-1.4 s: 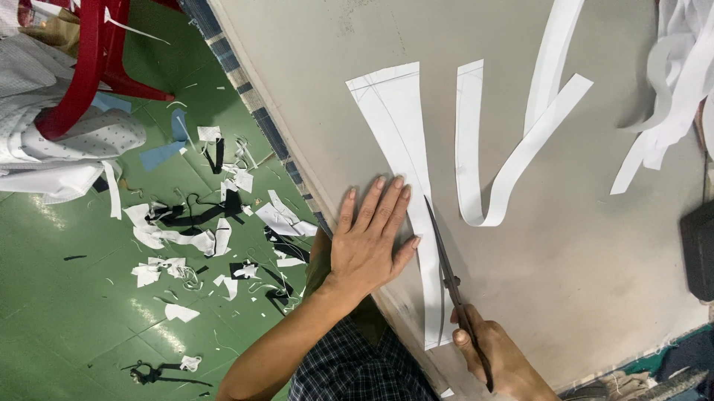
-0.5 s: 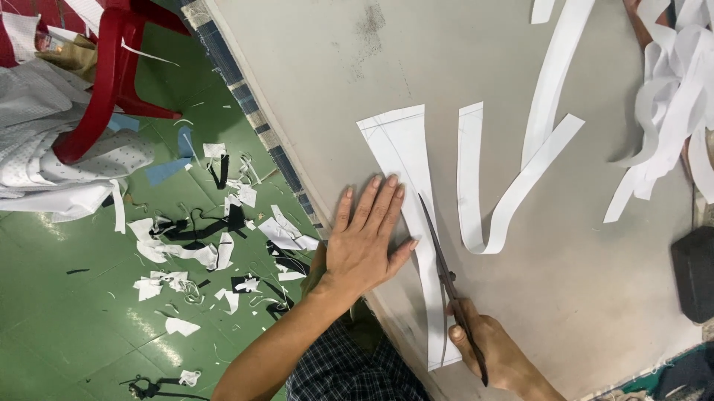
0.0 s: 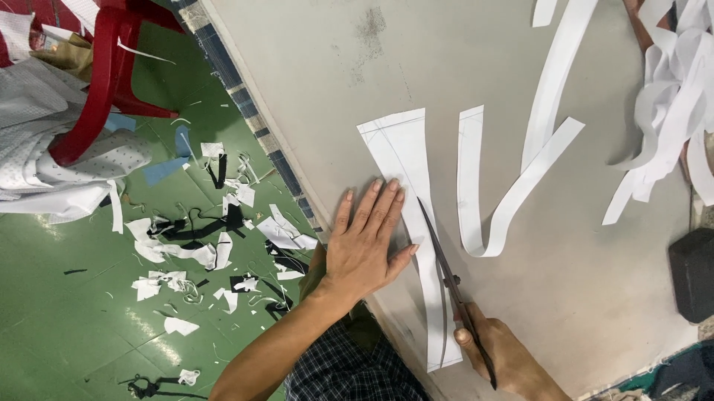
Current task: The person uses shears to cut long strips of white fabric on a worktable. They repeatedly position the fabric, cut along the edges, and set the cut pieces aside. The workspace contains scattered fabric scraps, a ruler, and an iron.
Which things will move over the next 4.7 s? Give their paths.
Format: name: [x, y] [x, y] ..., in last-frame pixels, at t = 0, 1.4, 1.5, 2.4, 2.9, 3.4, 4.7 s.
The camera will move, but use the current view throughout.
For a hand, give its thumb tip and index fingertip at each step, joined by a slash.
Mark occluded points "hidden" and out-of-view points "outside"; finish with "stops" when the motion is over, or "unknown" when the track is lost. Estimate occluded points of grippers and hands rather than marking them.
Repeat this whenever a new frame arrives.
large dark tailor's shears: [451, 282] [445, 254] [445, 254] [437, 228] [442, 229] [448, 227] [457, 251]
long curved white fabric strip: [416, 234] [420, 238] [420, 239] [422, 238] [423, 239] [423, 239] [426, 259]
left hand: [419, 246]/[403, 188] [405, 210]/[384, 150] [406, 210]/[384, 150] [403, 202]/[375, 139] stops
right hand: [457, 329]/[451, 323] [450, 299]/[449, 293] [452, 300]/[450, 291] [447, 276]/[441, 272] [450, 274]/[452, 274] [458, 273]/[463, 275] [462, 308]/[456, 294]

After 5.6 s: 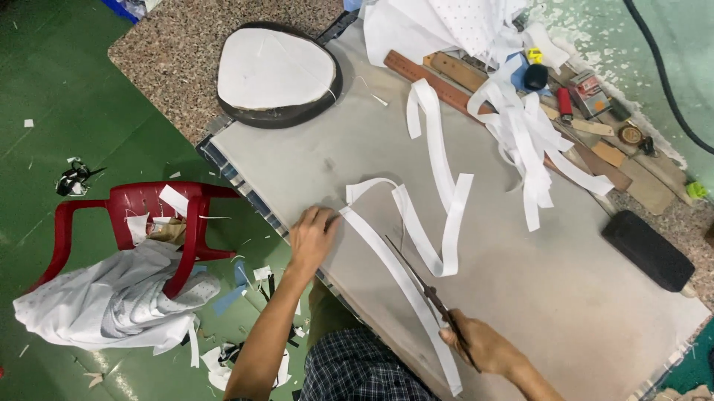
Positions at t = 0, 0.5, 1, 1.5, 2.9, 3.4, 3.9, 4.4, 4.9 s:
large dark tailor's shears: [430, 293] [402, 242] [468, 321] [512, 385] [462, 318] [486, 350] [478, 362] [507, 397] [463, 376]
long curved white fabric strip: [413, 292] [412, 290] [414, 296] [414, 296] [278, 83] [354, 237] [366, 265] [361, 257] [361, 260]
tapered white fabric offcut: [368, 187] [368, 187] [378, 183] [149, 209] hidden hidden hidden hidden hidden
left hand: [337, 216]/[332, 212] [339, 217]/[328, 212] [361, 183]/[351, 175] [150, 216]/[121, 220] [293, 98]/[289, 75] [392, 296]/[395, 292] [401, 359]/[402, 357] [392, 318]/[375, 291] [397, 321]/[379, 293]
right hand: [440, 329]/[446, 330] [403, 273]/[421, 263] [459, 367]/[464, 361] outside/[475, 398] [432, 353]/[437, 346] [477, 396]/[478, 387] outside/[485, 394] outside outside

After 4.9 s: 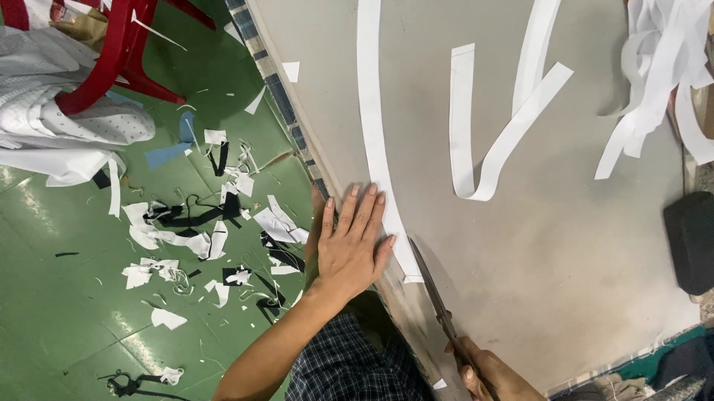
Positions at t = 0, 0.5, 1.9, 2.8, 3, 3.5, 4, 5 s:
large dark tailor's shears: [444, 317] [438, 311] [433, 306] [428, 299] [426, 298] [421, 283] [418, 282] [412, 269]
left hand: [395, 237]/[383, 194] [394, 235]/[383, 194] [392, 234]/[390, 196] [392, 233]/[388, 196] [393, 233]/[388, 195] [382, 203]/[377, 162] [381, 202]/[377, 161] [379, 198]/[375, 159]
right hand: [463, 362]/[441, 356] [445, 356]/[438, 349] [438, 348]/[427, 349] [428, 343]/[427, 339] [425, 341]/[424, 346] [419, 326]/[415, 325] [413, 326]/[413, 320] [406, 311]/[408, 317]

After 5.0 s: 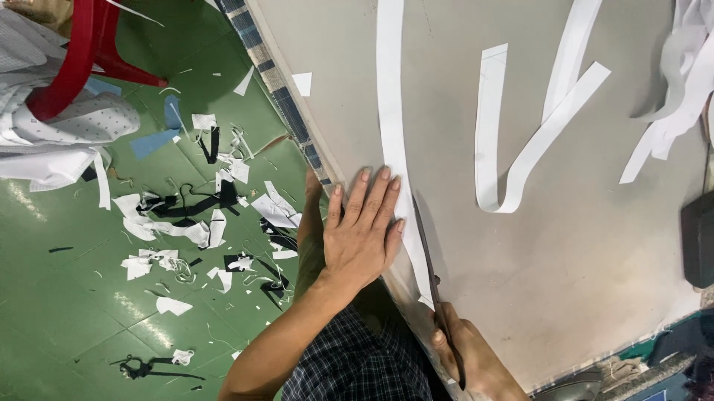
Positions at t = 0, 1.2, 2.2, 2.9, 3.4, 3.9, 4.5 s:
large dark tailor's shears: [433, 282] [431, 277] [427, 275] [425, 268] [431, 264] [467, 281] [457, 258]
long curved white fabric strip: [394, 150] [393, 140] [393, 138] [393, 133] [392, 137] [412, 156] [401, 142]
left hand: [402, 218]/[398, 178] [399, 198]/[398, 156] [397, 196]/[397, 154] [398, 194]/[398, 153] [398, 196]/[398, 154] [390, 138]/[381, 83] [396, 112]/[389, 48]
right hand: [431, 330]/[429, 328] [428, 326]/[430, 331] [420, 321]/[422, 314] [418, 316]/[419, 305] [431, 314]/[425, 302] [456, 326]/[454, 313] [475, 312]/[455, 299]

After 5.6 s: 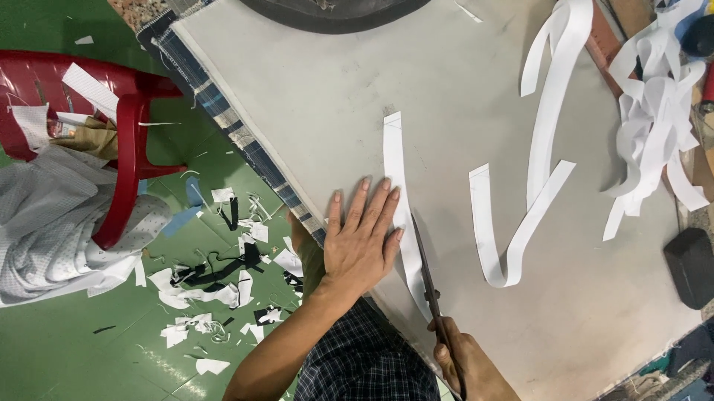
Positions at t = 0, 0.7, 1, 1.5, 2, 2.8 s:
large dark tailor's shears: [431, 295] [429, 296] [427, 297] [426, 290] [422, 287] [420, 276]
right hand: [435, 342]/[424, 339] [430, 342]/[426, 339] [428, 341]/[424, 341] [426, 334]/[420, 334] [421, 332]/[417, 332] [419, 321]/[416, 321]

